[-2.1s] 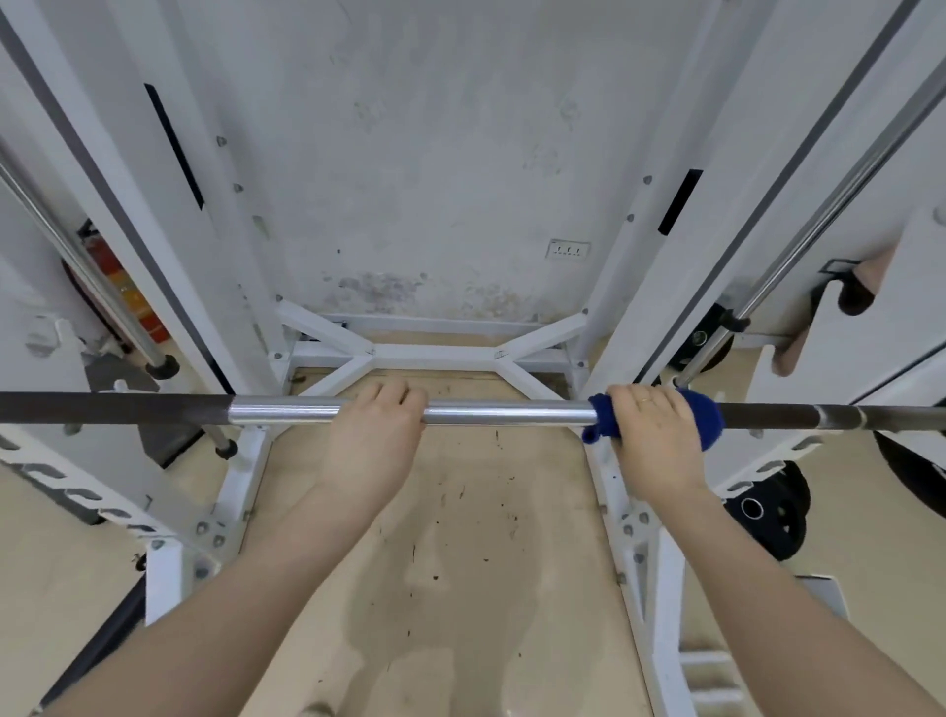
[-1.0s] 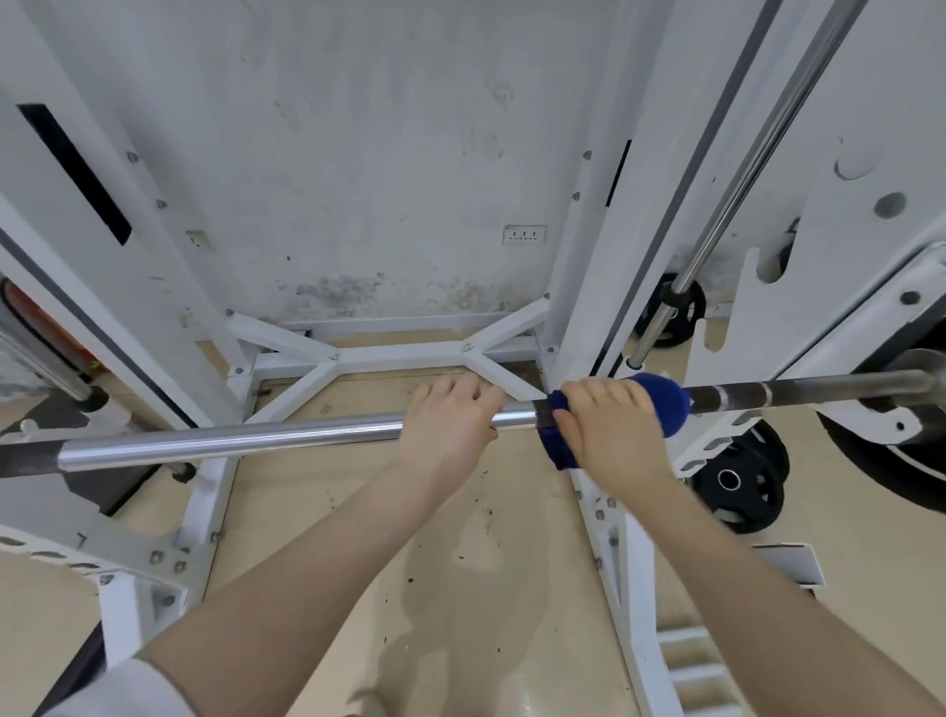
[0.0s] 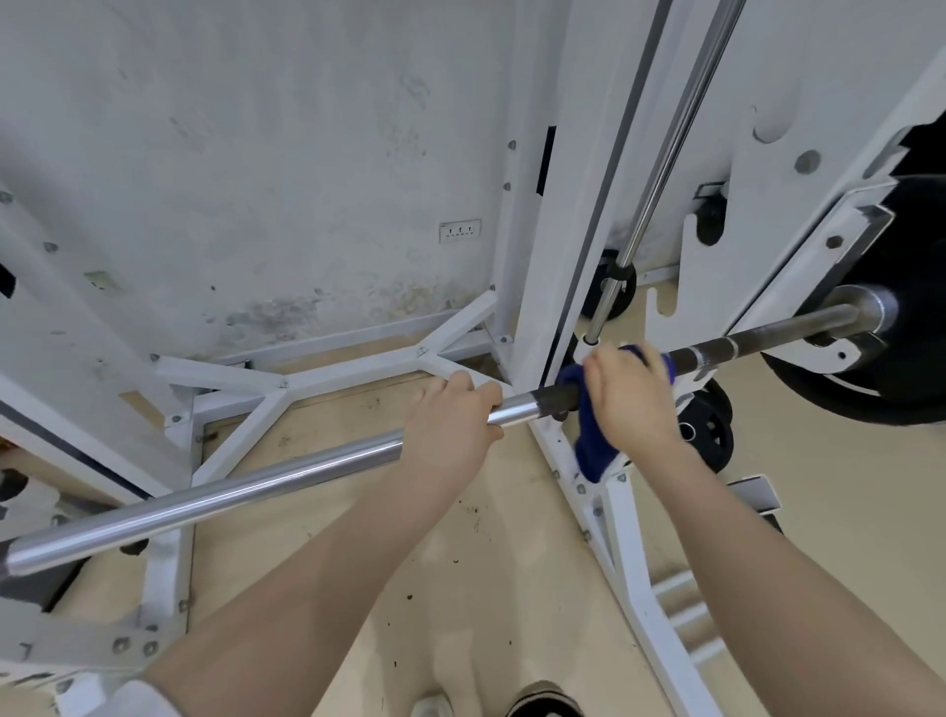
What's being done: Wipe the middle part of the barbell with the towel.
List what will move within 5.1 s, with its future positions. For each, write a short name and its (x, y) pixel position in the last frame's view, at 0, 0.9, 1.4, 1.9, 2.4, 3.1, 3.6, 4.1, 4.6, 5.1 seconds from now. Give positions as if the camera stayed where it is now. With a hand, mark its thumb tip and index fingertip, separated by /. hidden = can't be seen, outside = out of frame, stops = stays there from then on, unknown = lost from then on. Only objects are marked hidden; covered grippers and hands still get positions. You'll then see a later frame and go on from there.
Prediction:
blue towel: (600, 414) (671, 393) (745, 372) (739, 361) (600, 476) (593, 412) (569, 408) (596, 410) (639, 413) (715, 389)
left hand: (503, 414)/(492, 395) (609, 388)/(603, 356) (623, 416)/(635, 381) (617, 407)/(629, 377) (538, 387)/(544, 357) (537, 399)/(544, 383) (536, 402)/(540, 385) (575, 400)/(571, 373) (628, 375)/(620, 345) (675, 356)/(670, 328)
right hand: (598, 366)/(597, 385) (684, 342)/(681, 344) (759, 304)/(763, 318) (728, 357)/(740, 330) (613, 398)/(592, 412) (588, 393)/(596, 385) (583, 408)/(573, 398) (633, 399)/(647, 386) (691, 370)/(684, 360) (748, 347)/(773, 348)

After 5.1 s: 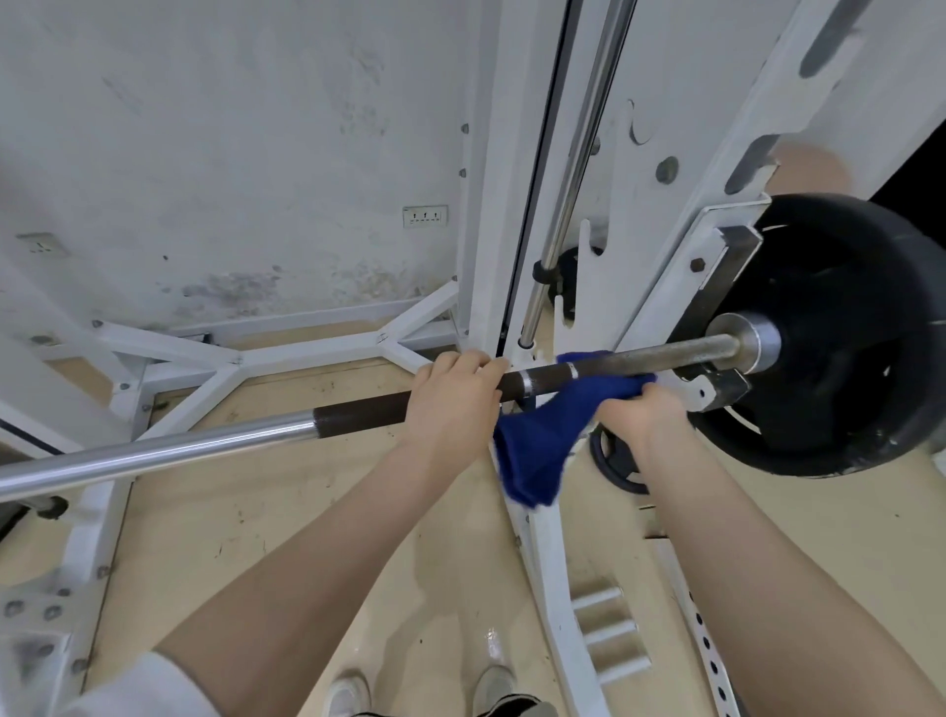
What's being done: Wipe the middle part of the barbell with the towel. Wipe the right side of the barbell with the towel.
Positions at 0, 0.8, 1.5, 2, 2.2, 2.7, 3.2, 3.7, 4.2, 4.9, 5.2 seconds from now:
blue towel: (554, 418) (584, 409) (447, 449) (421, 479) (362, 460) (326, 373) (418, 414) (498, 412) (676, 529) outside outside
left hand: (495, 381)/(503, 348) (514, 382)/(514, 365) (349, 405)/(357, 387) (314, 421)/(325, 410) (312, 421)/(323, 423) (318, 423)/(322, 409) (318, 419)/(321, 409) (312, 415)/(326, 390) (672, 523)/(666, 483) outside outside
right hand: (596, 376)/(618, 379) (628, 373)/(630, 373) (516, 408)/(500, 390) (457, 415)/(444, 398) (419, 421)/(401, 419) (322, 424)/(337, 406) (459, 359)/(471, 379) (529, 350)/(555, 371) (751, 409)/(727, 431) outside outside

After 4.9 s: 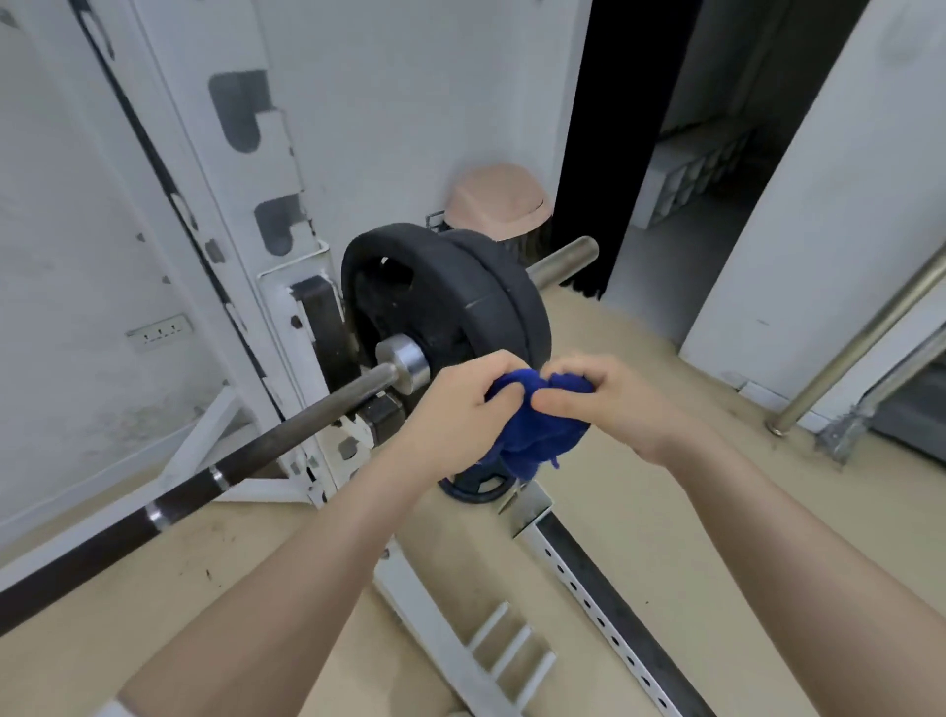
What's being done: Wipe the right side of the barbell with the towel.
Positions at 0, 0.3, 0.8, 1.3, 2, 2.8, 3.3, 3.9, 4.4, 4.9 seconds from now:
blue towel: (532, 424) (555, 363) (568, 240) (519, 315) (531, 294) (575, 266) (579, 281) (550, 304) (568, 289) (556, 311)
left hand: (517, 380)/(538, 386) (523, 302)/(535, 281) (527, 251)/(509, 230) (549, 282)/(486, 215) (528, 275)/(470, 214) (550, 257)/(526, 246) (541, 284)/(526, 255) (537, 312)/(520, 281) (541, 307)/(523, 280) (541, 274)/(533, 261)
right hand: (519, 397)/(533, 399) (573, 295)/(582, 311) (529, 255)/(528, 255) (473, 277)/(486, 295) (516, 281)/(506, 285) (542, 267)/(536, 276) (566, 248)/(559, 252) (565, 279)/(566, 270) (573, 270)/(570, 263) (549, 287)/(548, 289)

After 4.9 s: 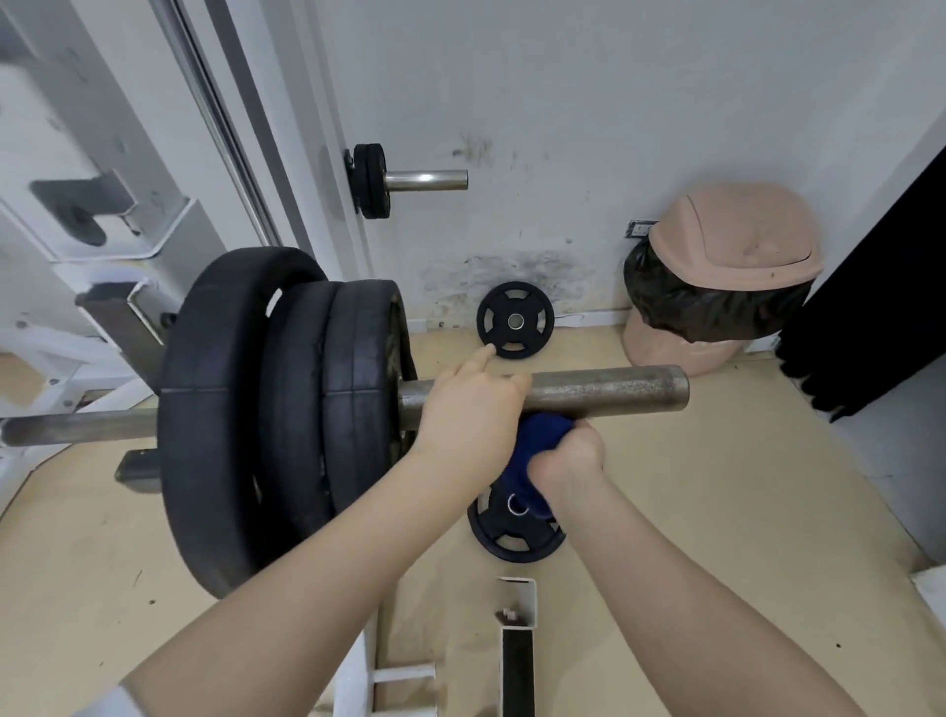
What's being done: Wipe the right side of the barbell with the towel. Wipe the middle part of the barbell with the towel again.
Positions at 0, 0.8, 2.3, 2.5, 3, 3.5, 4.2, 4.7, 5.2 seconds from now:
blue towel: (535, 451) (434, 480) (651, 394) (608, 416) (625, 427) (601, 403) (356, 570) outside outside
left hand: (503, 396)/(518, 368) (365, 449)/(354, 298) (472, 413)/(480, 372) (468, 400)/(471, 374) (472, 402)/(474, 371) (471, 398)/(470, 370) (319, 483)/(346, 431) outside outside
right hand: (552, 411)/(545, 413) (427, 445)/(423, 425) (574, 381)/(561, 376) (615, 378)/(601, 374) (625, 347)/(622, 365) (521, 378)/(499, 372) (337, 389)/(295, 425) outside outside

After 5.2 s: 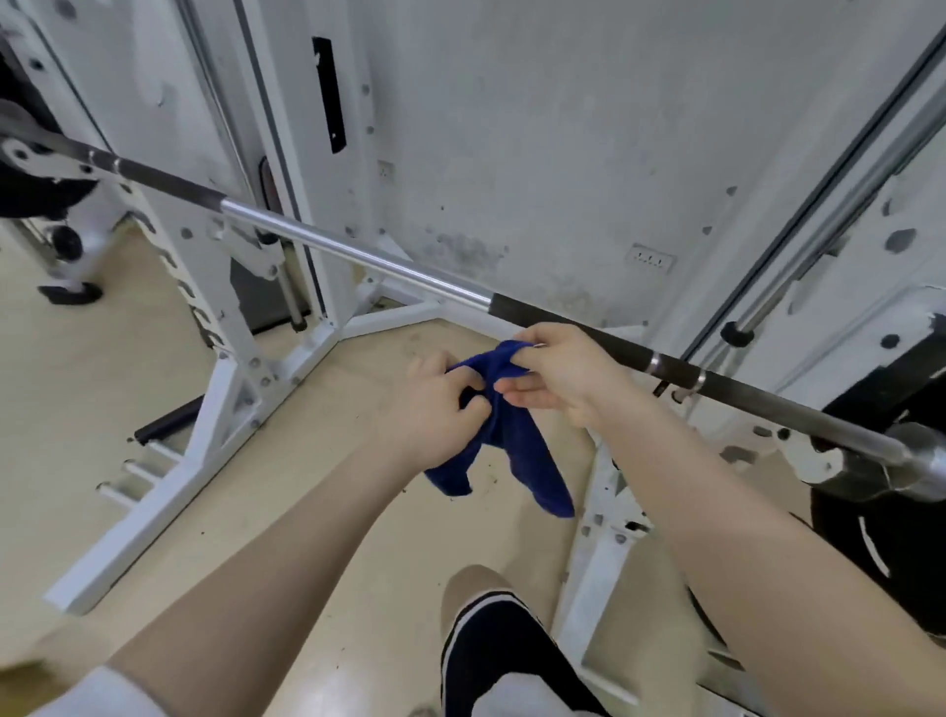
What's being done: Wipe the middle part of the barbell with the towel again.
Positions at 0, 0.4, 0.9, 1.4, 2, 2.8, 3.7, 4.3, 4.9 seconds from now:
blue towel: (503, 421) (368, 348) (258, 249) (144, 226) (63, 207) (111, 196) (155, 175) (148, 207) (198, 221)
left hand: (475, 383)/(483, 377) (379, 323)/(366, 332) (246, 221)/(257, 217) (143, 235)/(145, 236) (56, 158)/(59, 153) (97, 158)/(108, 157) (91, 154)/(95, 155) (118, 163)/(143, 154) (148, 201)/(157, 183)
right hand: (509, 351)/(499, 350) (412, 281)/(380, 280) (266, 200)/(242, 199) (170, 193)/(163, 193) (131, 170)/(127, 181) (101, 137)/(135, 167) (137, 149)/(149, 176) (163, 166)/(162, 180) (208, 180)/(234, 208)

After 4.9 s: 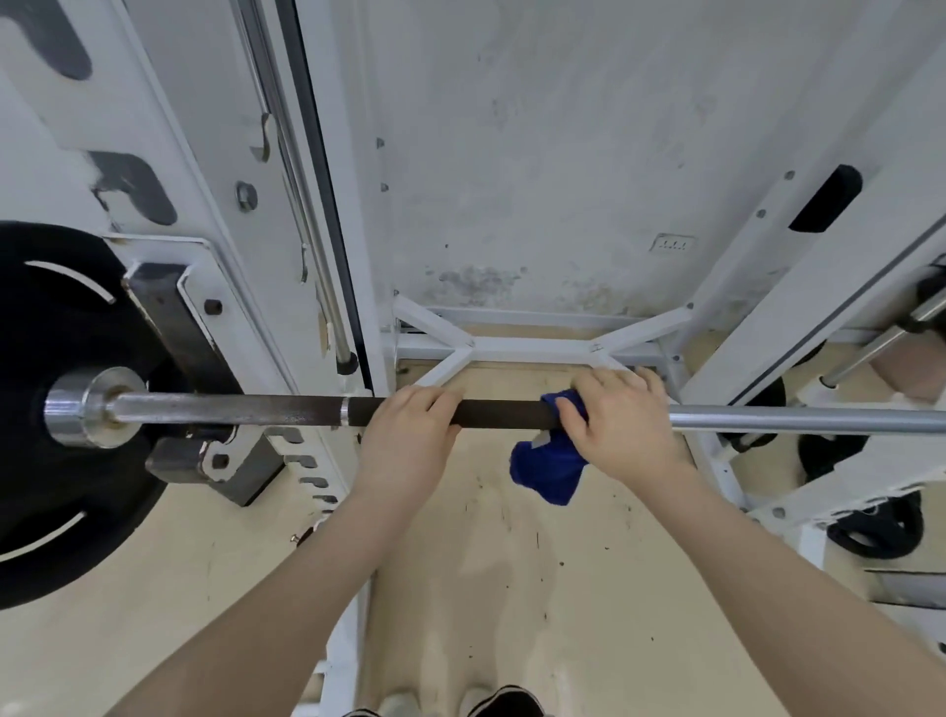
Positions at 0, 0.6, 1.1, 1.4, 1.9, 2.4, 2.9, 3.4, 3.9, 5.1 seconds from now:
blue towel: (554, 452) (580, 456) (550, 443) (492, 472) (427, 452) (384, 464) (414, 412) (409, 518) (405, 409) (403, 439)
left hand: (447, 447)/(451, 416) (455, 412)/(454, 394) (401, 418)/(413, 371) (336, 424)/(343, 385) (312, 441)/(327, 413) (327, 411)/(318, 371) (329, 409)/(319, 378) (328, 409)/(318, 380) (324, 405)/(330, 397) (319, 409)/(331, 393)
right hand: (559, 394)/(581, 412) (521, 394)/(520, 383) (467, 435)/(467, 414) (484, 383)/(491, 382) (417, 387)/(423, 405) (340, 395)/(357, 402) (425, 388)/(441, 402) (420, 495)/(430, 492) (407, 429)/(422, 388) (414, 453)/(417, 426)

